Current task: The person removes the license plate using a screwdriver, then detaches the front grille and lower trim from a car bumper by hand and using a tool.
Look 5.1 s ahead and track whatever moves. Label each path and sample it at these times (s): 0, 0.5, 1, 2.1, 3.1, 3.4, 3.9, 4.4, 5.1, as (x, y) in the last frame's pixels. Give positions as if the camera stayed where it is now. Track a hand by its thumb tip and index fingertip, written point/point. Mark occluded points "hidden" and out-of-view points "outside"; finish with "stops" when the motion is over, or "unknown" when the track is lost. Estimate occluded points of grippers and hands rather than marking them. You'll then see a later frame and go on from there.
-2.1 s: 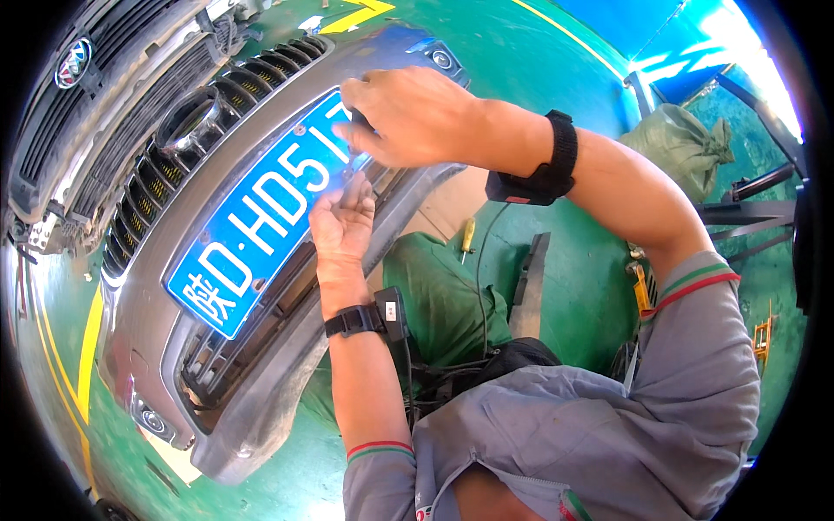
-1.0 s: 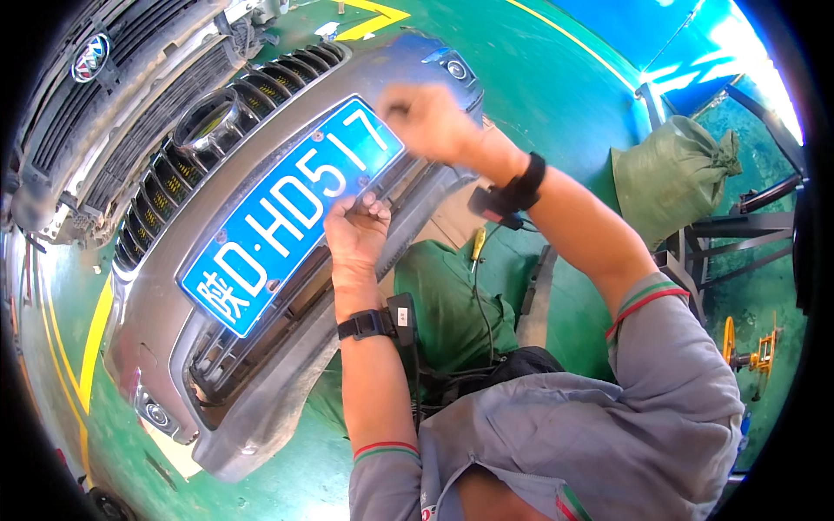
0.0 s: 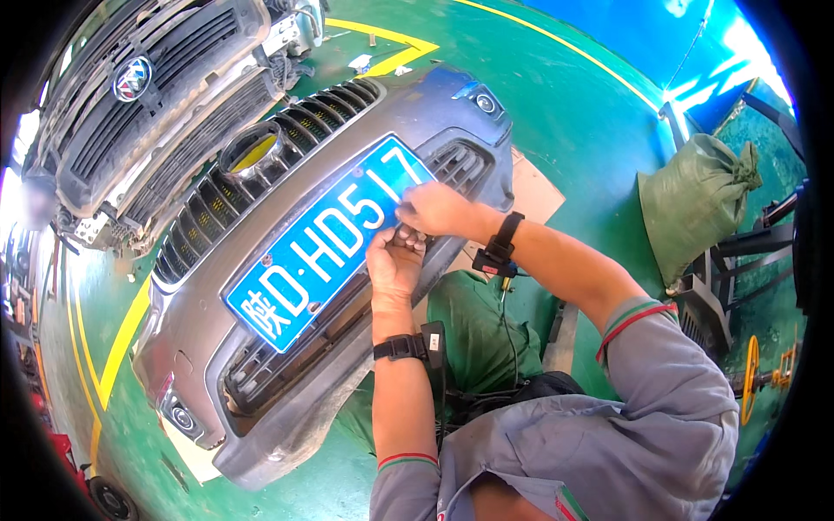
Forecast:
right hand: (403, 214)/(412, 209) (404, 216)/(408, 210) (404, 214)/(405, 207) (398, 148)/(404, 140) (413, 118)/(418, 121) (393, 144)/(405, 144) (417, 183)/(422, 164) (432, 172)/(432, 151) (423, 174)/(424, 154)

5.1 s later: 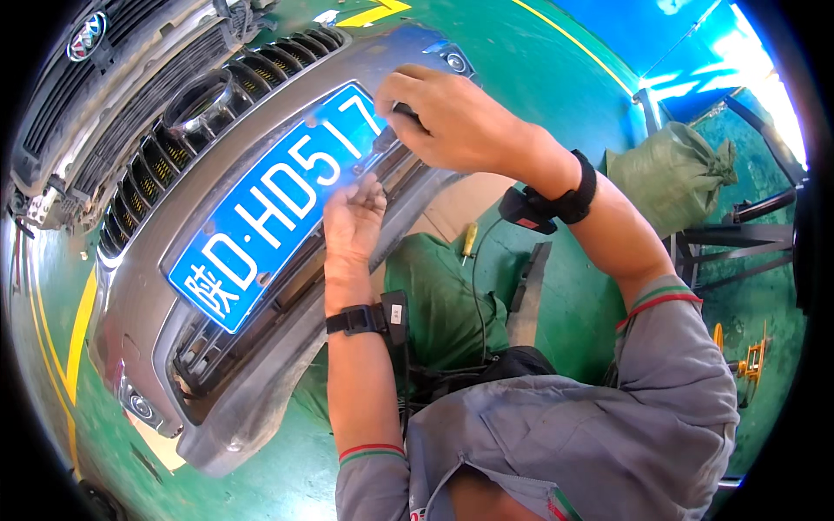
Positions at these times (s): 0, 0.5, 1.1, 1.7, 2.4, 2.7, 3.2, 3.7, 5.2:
blue license plate: (276, 203) (276, 203) (276, 203) (276, 203) (276, 203) (278, 206) (268, 226) (124, 363) (343, 495)
black-handled screwdriver: (390, 133) (392, 133) (385, 132) (390, 124) (413, 89) (467, 146) (429, 191) (417, 221) (348, 233)
gray car bumper with grille: (259, 201) (259, 201) (259, 201) (259, 201) (259, 201) (259, 201) (259, 201) (259, 201) (241, 222)
left hand: (355, 182)/(361, 174) (353, 182)/(360, 173) (355, 182)/(362, 175) (355, 181)/(363, 174) (348, 179)/(361, 170) (337, 181)/(354, 172) (312, 218)/(319, 204) (154, 414)/(146, 379) (336, 491)/(337, 485)
right hand: (393, 124)/(396, 101) (400, 112)/(401, 96) (402, 115)/(394, 97) (402, 110)/(395, 88) (437, 83)/(416, 63) (430, 94)/(434, 104) (384, 142)/(387, 147) (386, 159)/(383, 169) (373, 158)/(379, 162)

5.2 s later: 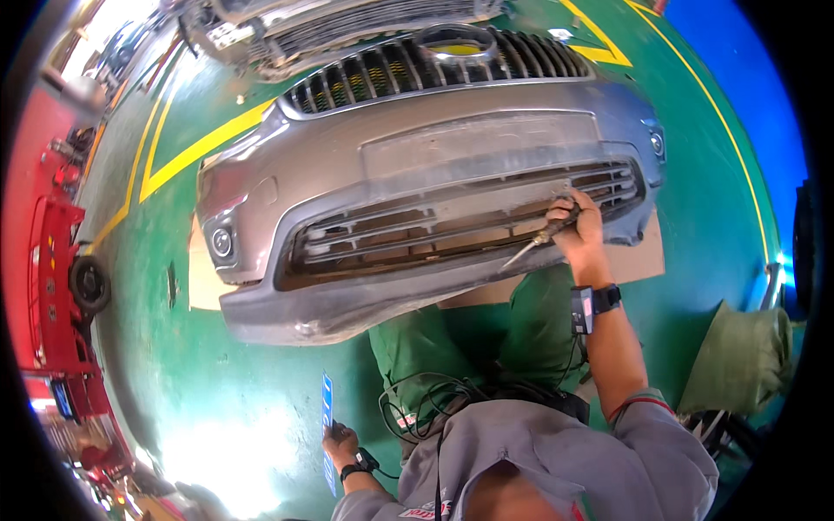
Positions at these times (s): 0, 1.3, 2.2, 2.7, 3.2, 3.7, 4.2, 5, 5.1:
blue license plate: (327, 430) (252, 402) stops
black-handled screwdriver: (546, 233) (540, 237) (597, 242) (590, 343) (585, 336) stops
gray car bumper with grille: (450, 167) (449, 159) (464, 160) (460, 154) (457, 154) (453, 158) (437, 169) stops
left hand: (323, 423)/(328, 419) (306, 318)/(290, 306) (406, 306)/(370, 277) (382, 310)/(360, 264) (386, 306)/(371, 263) (393, 299)/(373, 256) (402, 313)/(379, 279) (434, 281)/(439, 272) (433, 273)/(440, 263)
right hand: (572, 186)/(574, 192) (565, 187)/(569, 193) (617, 197)/(615, 201) (591, 317)/(593, 321) (642, 220)/(642, 218) (485, 66)/(489, 55) (408, 46)/(430, 50) (414, 55)/(438, 56) (418, 50)/(446, 58)

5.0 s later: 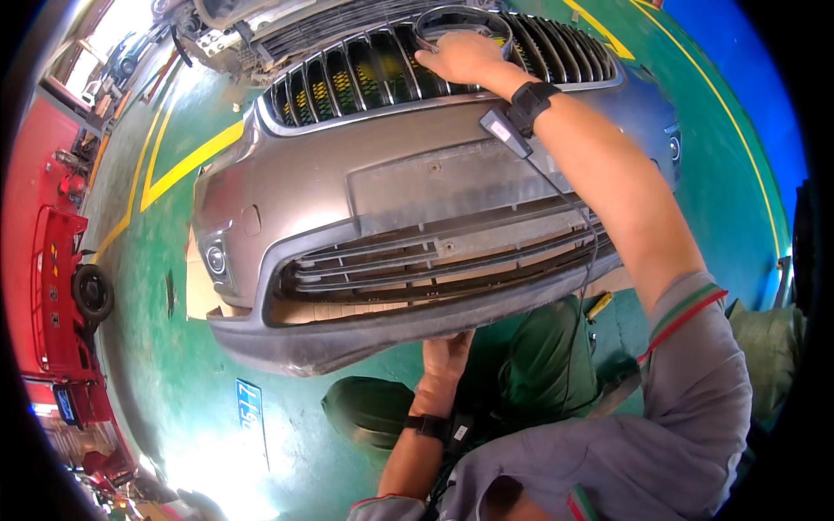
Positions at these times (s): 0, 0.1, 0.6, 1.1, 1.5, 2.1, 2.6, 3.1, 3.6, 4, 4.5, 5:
gray car bumper with grille: (443, 189) (446, 186) (411, 184) (439, 167) (461, 164) (525, 201) (494, 256) (518, 262) (522, 249) (490, 226) (500, 218) (520, 193)
left hand: (444, 310)/(450, 299) (443, 302)/(451, 289) (372, 260)/(385, 248) (289, 226)/(311, 213) (366, 102)/(309, 27) (391, 271)/(362, 122) (385, 392)/(368, 321) (384, 393)/(394, 349) (353, 356)/(356, 340) (392, 353)/(405, 336) (402, 357)/(423, 340) (421, 246)/(416, 227)
right hand: (418, 56)/(446, 56) (422, 50)/(455, 58) outside/(458, 7) (435, 130)/(460, 129) (436, 185)/(459, 176) (604, 309)/(601, 305) (733, 201)/(738, 175) (664, 272)/(669, 280) (619, 320)/(626, 335) (623, 300)/(624, 298) (599, 314)/(598, 306) (609, 224)/(609, 224)

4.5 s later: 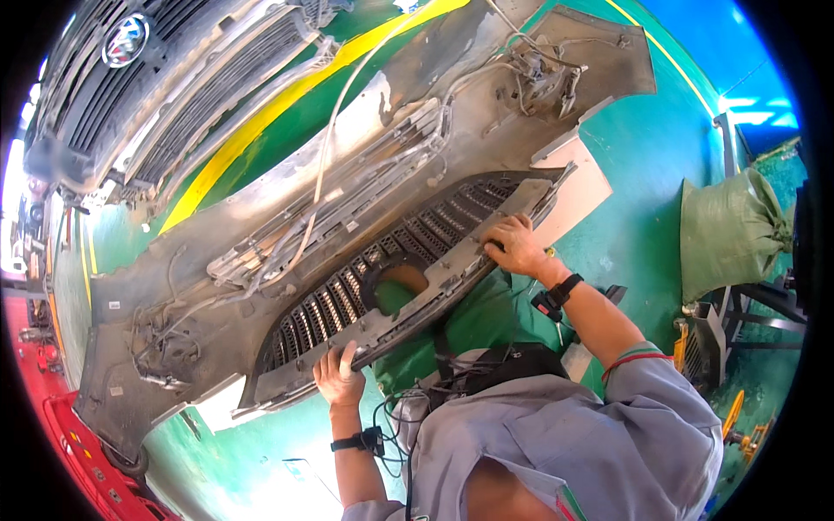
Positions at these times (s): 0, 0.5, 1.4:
gray car bumper with grille: (358, 221) (374, 191) (394, 199)
left hand: (348, 367)/(350, 344) (312, 275)/(303, 262) (378, 215)/(372, 210)
right hand: (490, 250)/(487, 244) (471, 170)/(474, 170) (452, 152)/(458, 144)

